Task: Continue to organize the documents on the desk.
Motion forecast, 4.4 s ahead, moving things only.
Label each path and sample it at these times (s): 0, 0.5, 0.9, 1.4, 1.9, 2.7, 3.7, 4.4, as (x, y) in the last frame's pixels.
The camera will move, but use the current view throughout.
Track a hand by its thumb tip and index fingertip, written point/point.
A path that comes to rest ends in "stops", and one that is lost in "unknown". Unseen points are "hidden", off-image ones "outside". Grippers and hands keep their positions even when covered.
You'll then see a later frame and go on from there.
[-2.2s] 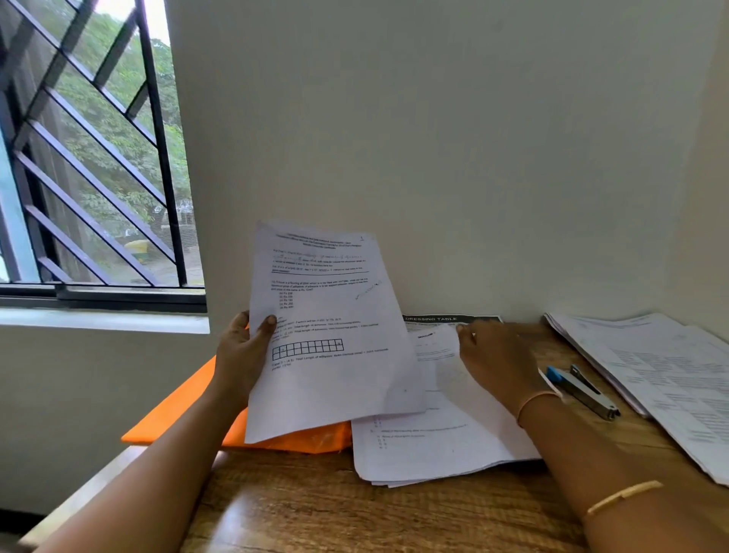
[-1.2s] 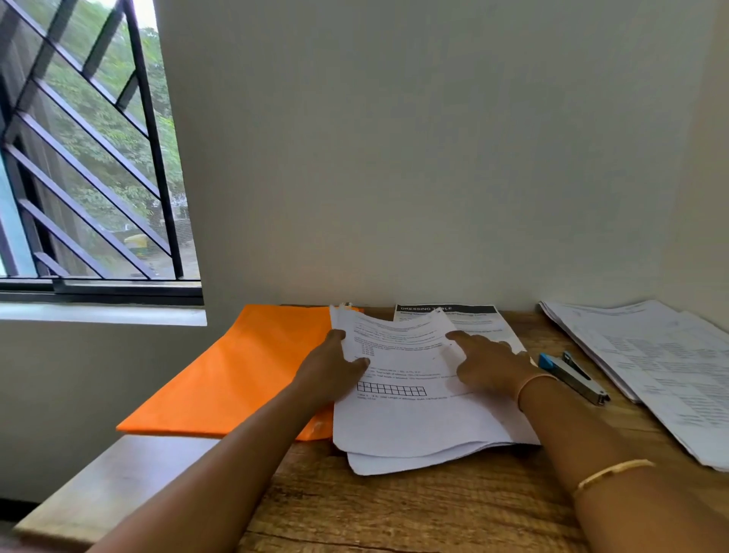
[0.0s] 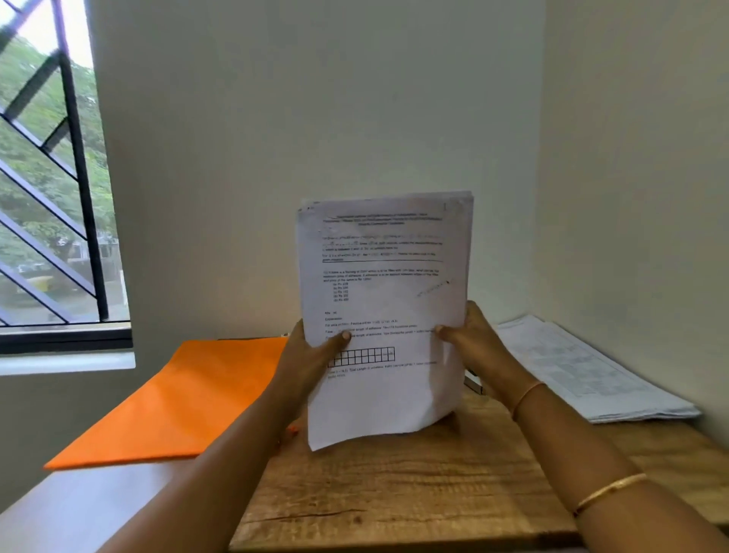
stack of white printed sheets with a grid diagram: (386, 316) (397, 311) (378, 294) (382, 304) (392, 279) (381, 407) (384, 409) (381, 415)
left hand: (352, 334)/(342, 317) (362, 343)/(364, 338) (348, 336)/(345, 334) (347, 358)/(347, 346) (353, 324)/(348, 311) (308, 386)/(304, 357) (339, 387)/(327, 323) (325, 368)/(335, 377)
right hand: (435, 327)/(440, 302) (455, 334)/(454, 317) (451, 345)/(444, 331) (445, 365)/(438, 337) (445, 294)/(444, 276) (446, 385)/(452, 379) (382, 456)/(367, 400) (423, 442)/(424, 414)

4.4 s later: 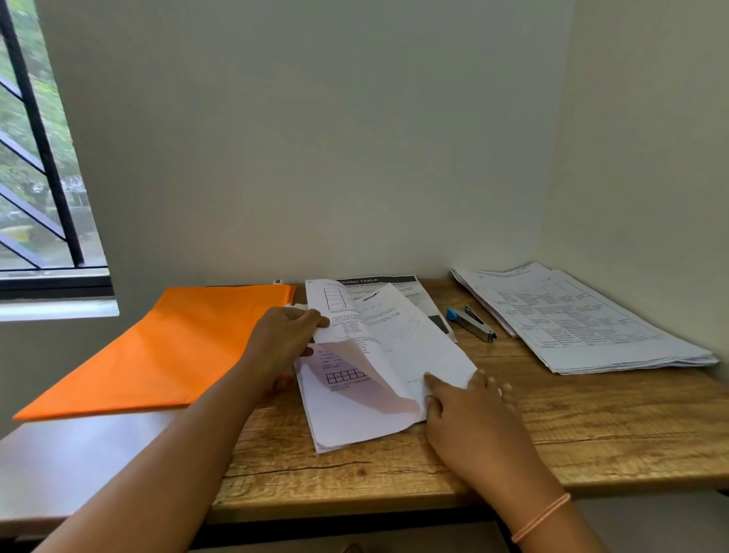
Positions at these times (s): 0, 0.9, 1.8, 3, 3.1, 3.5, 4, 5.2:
left hand: (320, 313)/(331, 323) (329, 303)/(338, 324) (326, 339)/(337, 340) (336, 333)/(319, 344) (338, 331)/(319, 342) (339, 349)/(325, 318) (324, 292)/(334, 339) (328, 349)/(338, 345)
right hand: (427, 390)/(427, 361) (375, 347)/(358, 312) (424, 398)/(431, 363) (372, 355)/(351, 346) (410, 344)/(396, 330) (423, 391)/(424, 359) (328, 393)/(304, 370) (406, 387)/(394, 340)

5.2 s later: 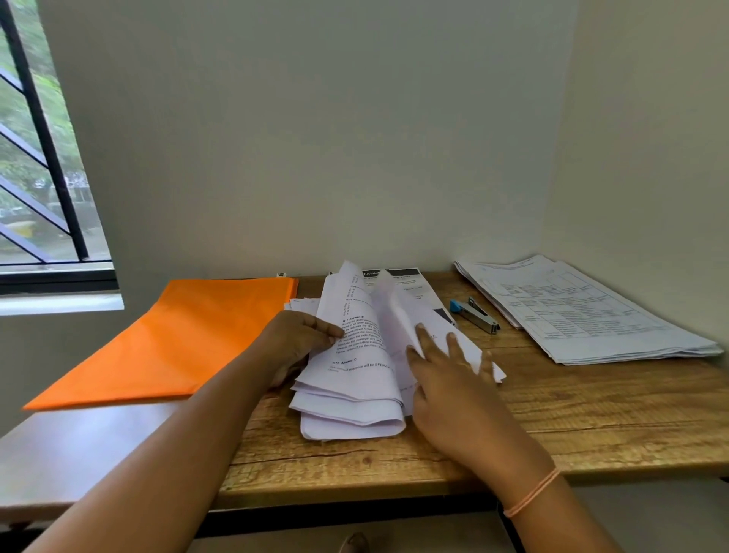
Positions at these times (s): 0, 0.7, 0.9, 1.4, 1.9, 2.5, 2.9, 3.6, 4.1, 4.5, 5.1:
stack of white printed sheets with a grid diagram: (379, 356) (374, 355) (377, 354) (370, 358) (373, 347) (372, 355) (342, 353) (361, 351) (402, 361) (388, 292) (395, 234)
left hand: (333, 340)/(343, 337) (337, 328)/(324, 326) (335, 337)/(319, 306) (326, 342)/(340, 333) (341, 324)/(330, 337) (334, 334)/(332, 322) (334, 317)/(335, 328) (347, 293)/(349, 303) (412, 332)/(417, 343) (353, 298)/(314, 272) (324, 227)/(312, 224)
right hand: (411, 377)/(399, 331) (408, 345)/(378, 334) (424, 379)/(422, 351) (380, 367)/(354, 323) (340, 395)/(309, 387) (424, 387)/(421, 350) (350, 379)/(316, 352) (408, 269)/(392, 292) (438, 323)/(442, 333) (454, 297)/(448, 284) (466, 230)/(465, 213)

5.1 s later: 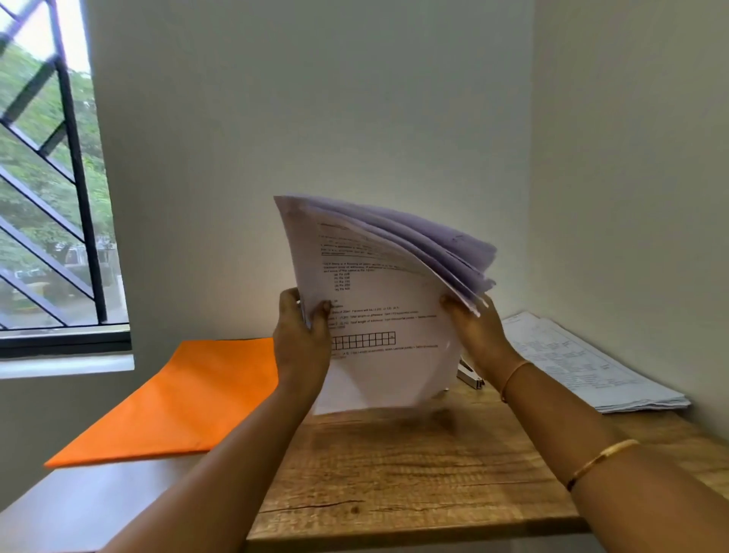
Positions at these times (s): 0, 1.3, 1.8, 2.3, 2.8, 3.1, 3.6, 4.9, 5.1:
stack of white printed sheets with a grid diagram: (382, 302) (377, 283) (387, 315) (377, 342) (332, 323) (342, 330) (398, 347) (402, 344) (389, 334)
left hand: (321, 297)/(310, 295) (324, 285)/(309, 288) (337, 320)/(331, 316) (340, 352)/(345, 338) (311, 336)/(309, 331) (330, 346)/(327, 343) (303, 382)/(311, 361) (327, 381)/(329, 370) (320, 377)/(319, 365)
right hand: (442, 298)/(441, 283) (442, 282)/(434, 274) (445, 327)/(439, 308) (432, 333)/(427, 322) (425, 332)/(430, 337) (408, 364)/(404, 348) (484, 350)/(474, 332) (492, 356)/(485, 343) (495, 332)/(485, 335)

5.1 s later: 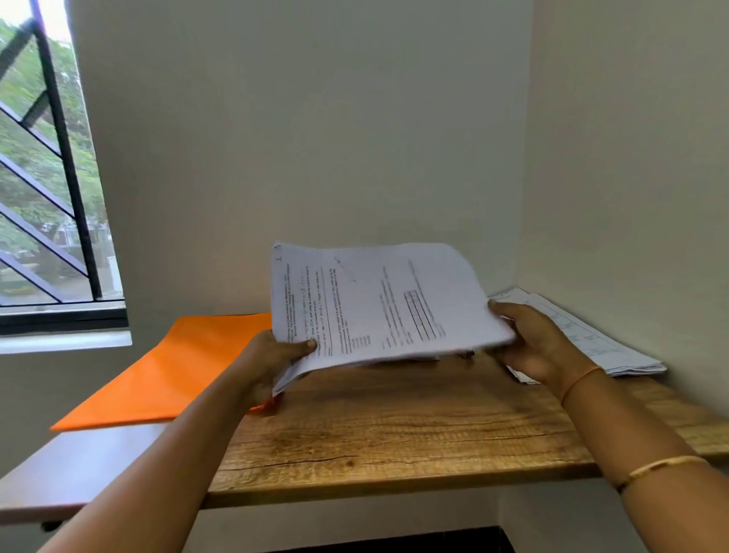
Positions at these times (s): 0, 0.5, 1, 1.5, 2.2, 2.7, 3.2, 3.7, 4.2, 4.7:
stack of white printed sheets with a grid diagram: (382, 304) (378, 298) (399, 290) (401, 282) (392, 299) (348, 308) (358, 300) (397, 300) stops
left hand: (315, 346)/(314, 335) (366, 343)/(355, 326) (341, 330)/(341, 321) (351, 328)/(343, 304) (350, 345)/(355, 326) (327, 323)/(324, 309) (325, 320)/(314, 310) (285, 329)/(274, 317) (318, 349)/(309, 326) (324, 339)/(323, 334)
right hand: (484, 302)/(474, 306) (405, 320)/(397, 307) (453, 304)/(439, 295) (453, 318)/(444, 302) (449, 312)/(434, 301) (441, 310)/(457, 299) (425, 331)/(418, 307) (477, 313)/(467, 294) (483, 305)/(470, 288) (482, 309)/(470, 291)

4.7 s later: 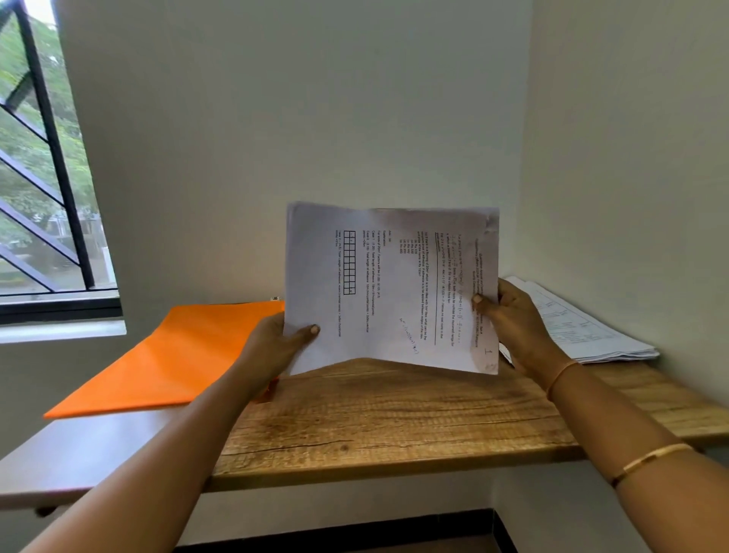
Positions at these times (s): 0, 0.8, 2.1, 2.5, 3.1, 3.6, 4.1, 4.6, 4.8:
stack of white printed sheets with a grid diagram: (393, 287) (398, 300) (402, 280) (400, 255) (399, 268) (334, 281) (343, 272) (399, 270) (403, 275)
left hand: (318, 326)/(317, 321) (327, 337)/(324, 322) (337, 321)/(325, 303) (346, 296)/(333, 276) (349, 316)/(337, 292) (328, 319)/(305, 304) (345, 321)/(318, 307) (315, 303)/(296, 285) (320, 328)/(307, 302)
right hand: (477, 295)/(465, 278) (489, 307)/(477, 293) (436, 306)/(429, 294) (450, 276)/(440, 264) (450, 287)/(439, 277) (434, 310)/(426, 316) (395, 303)/(386, 303) (476, 293)/(468, 279) (487, 285)/(480, 273)

